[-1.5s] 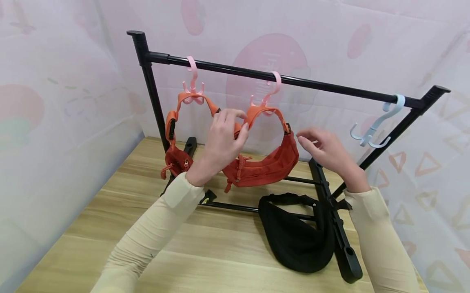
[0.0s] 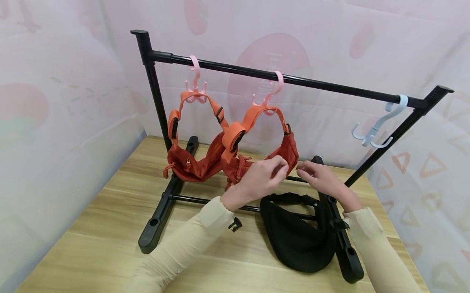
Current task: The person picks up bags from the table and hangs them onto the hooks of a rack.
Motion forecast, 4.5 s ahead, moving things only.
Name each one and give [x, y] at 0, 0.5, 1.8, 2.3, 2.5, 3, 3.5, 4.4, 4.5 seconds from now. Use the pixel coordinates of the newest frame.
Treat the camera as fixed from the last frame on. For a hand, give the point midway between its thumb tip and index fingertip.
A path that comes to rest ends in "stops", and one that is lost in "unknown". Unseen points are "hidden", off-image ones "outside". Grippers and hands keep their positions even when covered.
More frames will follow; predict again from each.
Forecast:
left hand: [281, 169] [285, 181] [283, 194] [278, 193] [278, 192] [275, 193] [273, 199] [278, 194] [279, 194]
right hand: [290, 170] [287, 179] [292, 192] [291, 194] [291, 195] [291, 197] [292, 199] [295, 193] [295, 192]

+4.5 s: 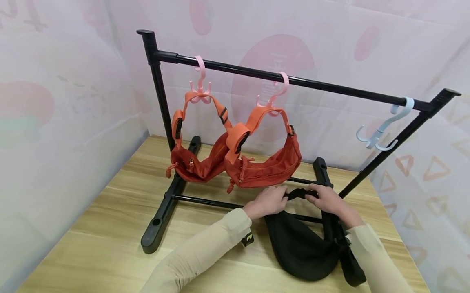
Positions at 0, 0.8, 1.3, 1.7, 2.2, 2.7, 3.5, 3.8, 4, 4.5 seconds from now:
black waist bag: [303, 249] [304, 246] [306, 235] [309, 229] [316, 221] [326, 212] [342, 202] [347, 200] [349, 197] [356, 192]
left hand: [282, 196] [293, 194] [300, 189] [304, 184] [309, 175] [319, 164] [335, 150] [343, 146] [349, 142] [358, 134]
right hand: [298, 194] [307, 188] [315, 182] [322, 180] [335, 170] [350, 162] [376, 149] [384, 144] [389, 142] [397, 136]

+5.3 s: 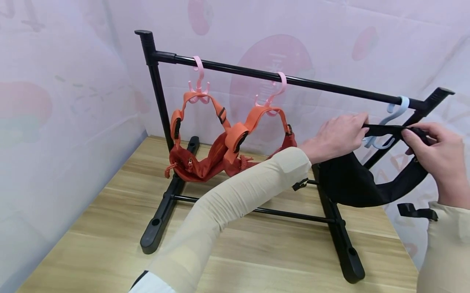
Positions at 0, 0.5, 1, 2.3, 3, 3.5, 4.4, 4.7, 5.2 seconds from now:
black waist bag: [358, 186] [359, 188] [358, 189] [355, 189] [346, 189] [342, 186] stops
left hand: [360, 130] [360, 131] [359, 133] [352, 132] [347, 139] [341, 141] [328, 136] [327, 135] [322, 133]
right hand: [397, 131] [401, 131] [397, 133] [392, 138] [382, 144] [380, 146] [389, 149] [395, 147] [383, 142]

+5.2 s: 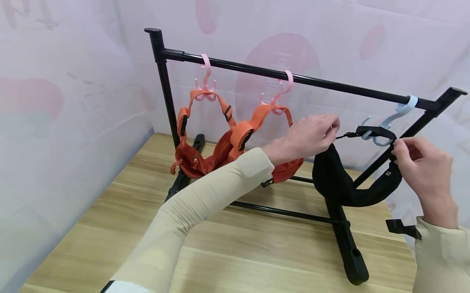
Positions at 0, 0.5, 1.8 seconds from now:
black waist bag: [346, 188] [357, 191] [357, 191]
left hand: [328, 132] [309, 130] [221, 126]
right hand: [391, 142] [359, 143] [298, 156]

